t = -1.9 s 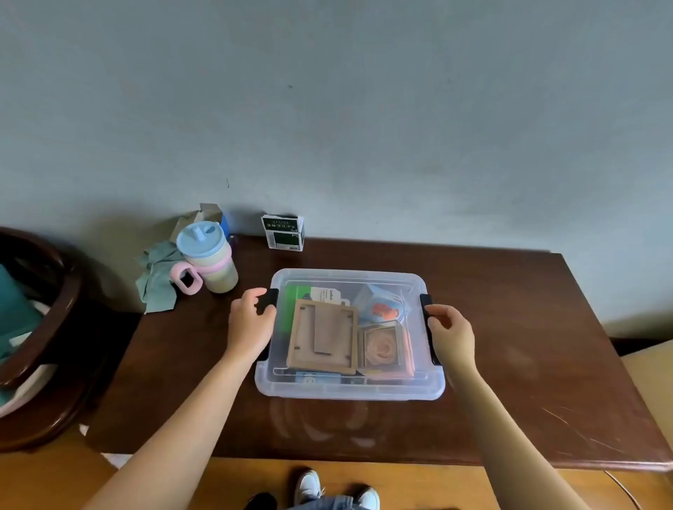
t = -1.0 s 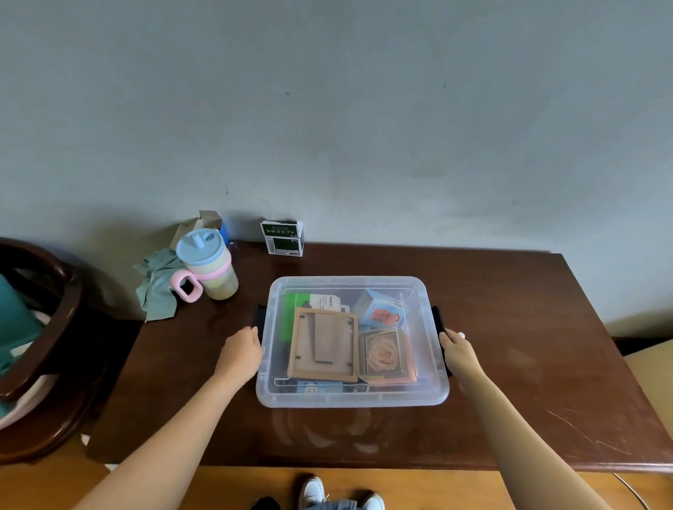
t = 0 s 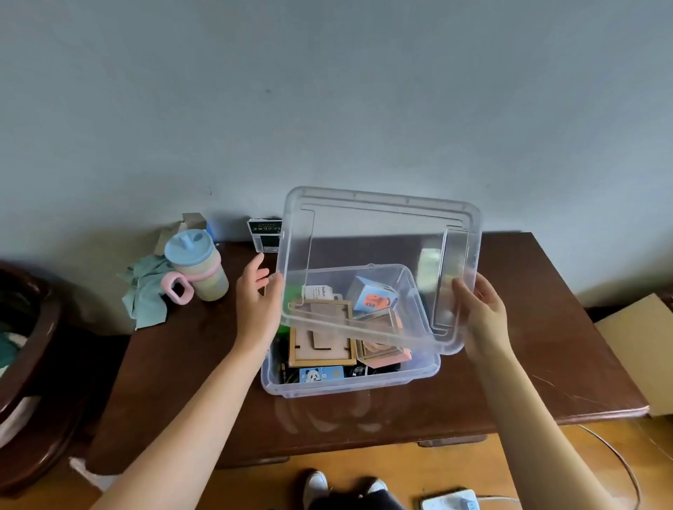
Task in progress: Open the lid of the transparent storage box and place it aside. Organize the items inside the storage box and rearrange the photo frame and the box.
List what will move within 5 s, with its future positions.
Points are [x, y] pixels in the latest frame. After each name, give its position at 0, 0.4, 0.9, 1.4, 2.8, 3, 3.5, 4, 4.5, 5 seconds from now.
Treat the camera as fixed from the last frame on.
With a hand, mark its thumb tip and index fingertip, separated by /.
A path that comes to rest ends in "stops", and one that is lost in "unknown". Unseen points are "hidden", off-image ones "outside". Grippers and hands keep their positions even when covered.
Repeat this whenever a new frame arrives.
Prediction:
clear plastic lid: [379, 269] [471, 212] [508, 256] [533, 316] [535, 325] stops
wooden photo frame: [322, 333] [322, 333] [322, 333] [322, 333] [322, 333] [322, 333] [320, 335] [310, 342] [298, 334] [298, 334]
tiny bottle with white cap: [446, 317] [446, 317] [446, 317] [446, 317] [446, 317] [446, 317] [446, 317] [445, 318] [443, 320] [433, 269]
left hand: [276, 273]/[265, 254] [384, 222]/[403, 225] [496, 256]/[493, 247] [521, 320]/[503, 308] [327, 292]/[339, 287] [297, 309]/[304, 301] [311, 310]/[300, 297] [292, 317]/[303, 305] [355, 284]/[353, 270] [368, 284]/[357, 270]
right hand: [452, 279]/[452, 271] [523, 252]/[528, 240] [585, 306]/[575, 283] [604, 364]/[614, 358] [431, 293]/[421, 292] [406, 290]/[393, 289] [381, 310]/[381, 311] [413, 282]/[406, 286] [450, 312]/[443, 314] [438, 259]/[438, 262]

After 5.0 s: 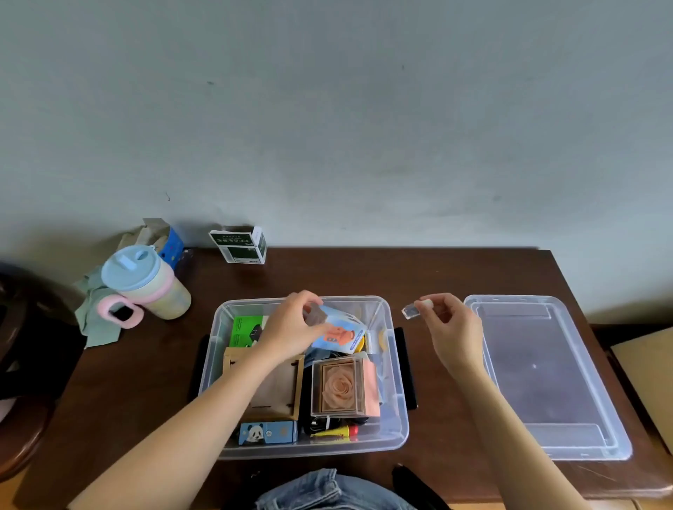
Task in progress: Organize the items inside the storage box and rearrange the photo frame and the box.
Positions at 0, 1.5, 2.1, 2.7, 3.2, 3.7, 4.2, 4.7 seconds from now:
light blue carton with baby picture: [336, 330] [268, 408] stops
tiny bottle with white cap: [415, 309] [379, 311] [376, 312] hidden hidden [363, 328] stops
left hand: [334, 323]/[323, 304] [355, 343]/[364, 322] [358, 348]/[368, 343] [350, 354]/[363, 356] [342, 347]/[346, 348] [349, 334]/[350, 336] [350, 336]/[357, 334] [350, 335]/[357, 328]
right hand: [420, 301]/[420, 305] [381, 303]/[384, 309] [382, 305]/[385, 309] [377, 322]/[365, 326] [366, 318]/[358, 323] [357, 348]/[351, 352] [352, 345]/[345, 342] [351, 345]/[345, 336]

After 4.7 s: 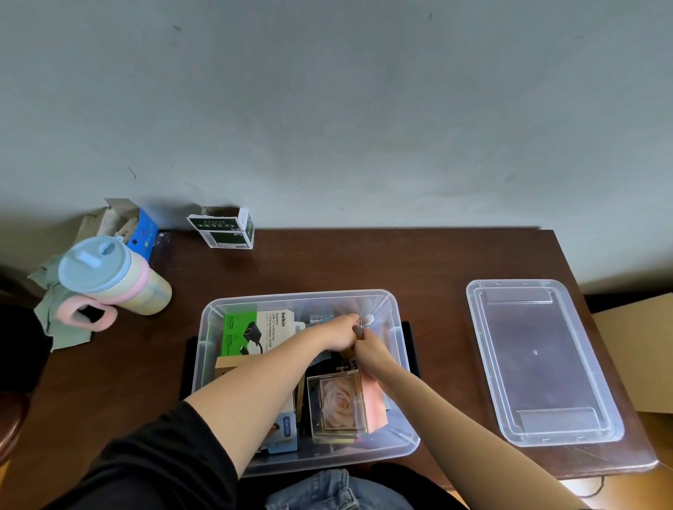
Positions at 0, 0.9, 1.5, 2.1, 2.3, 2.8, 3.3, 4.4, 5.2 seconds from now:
wooden photo frame: [241, 365] [269, 372] [254, 369] [258, 386] stops
green and white Belkin box: [259, 332] [259, 332] [259, 332] [257, 341] [253, 337] [330, 327] [366, 309] [336, 318] [334, 326]
light blue sachets: [314, 336] [314, 336] [314, 336] [314, 336] [314, 336] [314, 336] [315, 343] [304, 362] [316, 354]
left hand: [351, 329]/[357, 319] [271, 380]/[273, 348] [250, 378]/[261, 360] [254, 367]/[252, 381] [255, 348]/[262, 359] [317, 320]/[322, 306] [313, 324]/[319, 329] [335, 357]/[326, 356] [327, 357]/[334, 344]
right hand: [353, 340]/[345, 329] [312, 340]/[302, 344] [345, 327]/[333, 335] [263, 337]/[292, 341] [259, 338]/[268, 330] [334, 310]/[335, 294] [392, 310]/[388, 300] [359, 315]/[351, 303] [353, 328]/[345, 306]

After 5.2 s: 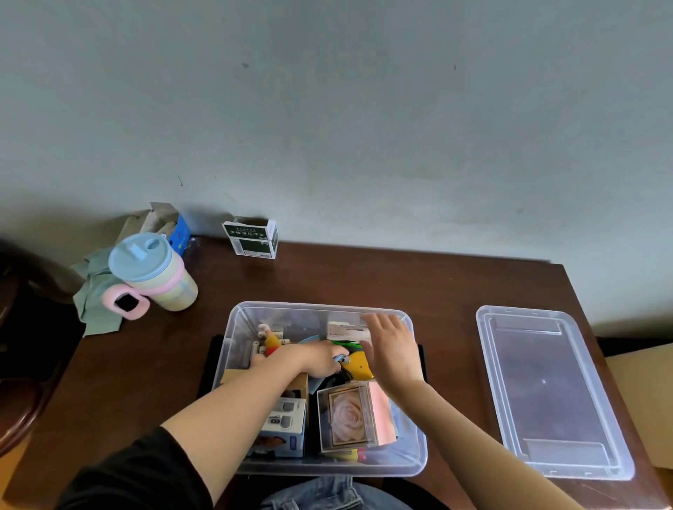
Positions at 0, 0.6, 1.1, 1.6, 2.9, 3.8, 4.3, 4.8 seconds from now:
wooden photo frame: [271, 386] [271, 386] [271, 386] [271, 386] [280, 380] [277, 381] [276, 380] [264, 401]
round yellow container: [359, 365] [359, 365] [358, 365] [351, 366] [321, 359] [281, 346] stops
light blue sachets: [328, 363] [326, 369] [325, 364] [316, 363] [311, 372] stops
left hand: [339, 365]/[346, 354] [326, 348]/[317, 360] [324, 347]/[322, 353] [302, 354]/[307, 341] [288, 391]/[295, 366] [289, 384]/[294, 363] [289, 381]/[296, 362] [312, 365]/[301, 382]
right hand: [367, 336]/[361, 315] [370, 358]/[365, 341] [366, 369]/[361, 375] [342, 360]/[356, 355] [334, 348]/[335, 338] [373, 337]/[363, 322] [379, 347]/[368, 328] [385, 357]/[372, 345]

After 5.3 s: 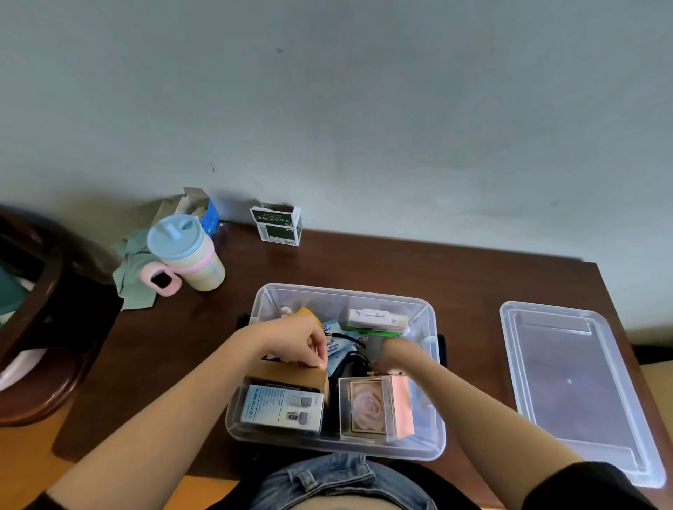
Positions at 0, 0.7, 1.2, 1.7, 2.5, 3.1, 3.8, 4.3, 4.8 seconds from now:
pink and clear rose box: [375, 407] [375, 407] [375, 407] [371, 379] [326, 311] [310, 314] [299, 304] stops
white labelled bottle: [389, 351] [389, 327] [334, 338] [300, 340] [304, 350] [304, 350] hidden hidden hidden
left hand: [327, 363]/[327, 366] [326, 367]/[341, 328] [346, 365]/[354, 323] [306, 326]/[313, 319] [334, 310]/[320, 270] [306, 297]/[299, 291] [358, 313]/[375, 307] [355, 300]/[351, 319] [351, 298]/[356, 311]
right hand: [383, 364]/[382, 362] [375, 330]/[392, 320] [328, 348]/[340, 337] [371, 403]/[363, 338] [371, 301]/[377, 320] [381, 331]/[377, 315] [407, 353]/[396, 347] [398, 371]/[390, 368] [398, 353]/[389, 351]

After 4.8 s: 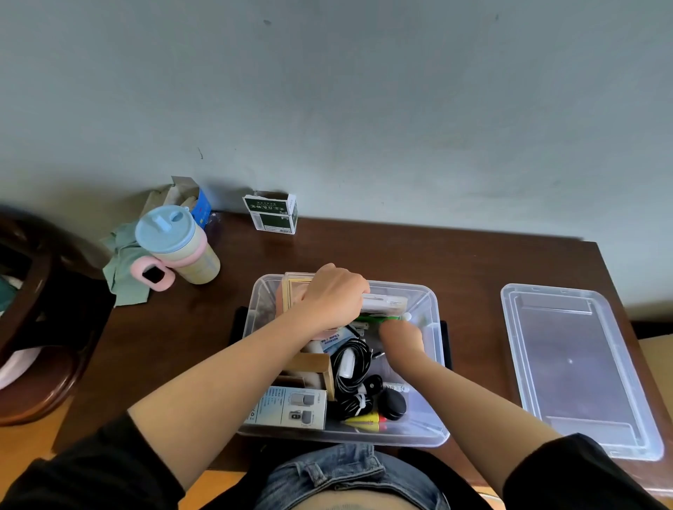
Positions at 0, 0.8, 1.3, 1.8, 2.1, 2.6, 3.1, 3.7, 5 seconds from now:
left hand: [351, 287]/[356, 300] [358, 286]/[368, 291] [355, 287]/[358, 301] [353, 286]/[353, 305] [357, 286]/[366, 295] [357, 288]/[363, 294] [358, 287]/[359, 299] [356, 287]/[353, 305] [353, 288]/[351, 303]
right hand: [400, 340]/[390, 338] [394, 354]/[386, 332] [399, 370]/[393, 364] [404, 341]/[392, 338] [404, 344]/[393, 340] [375, 331]/[362, 322] [371, 332]/[361, 331] [408, 340]/[397, 340] [410, 333]/[404, 340]

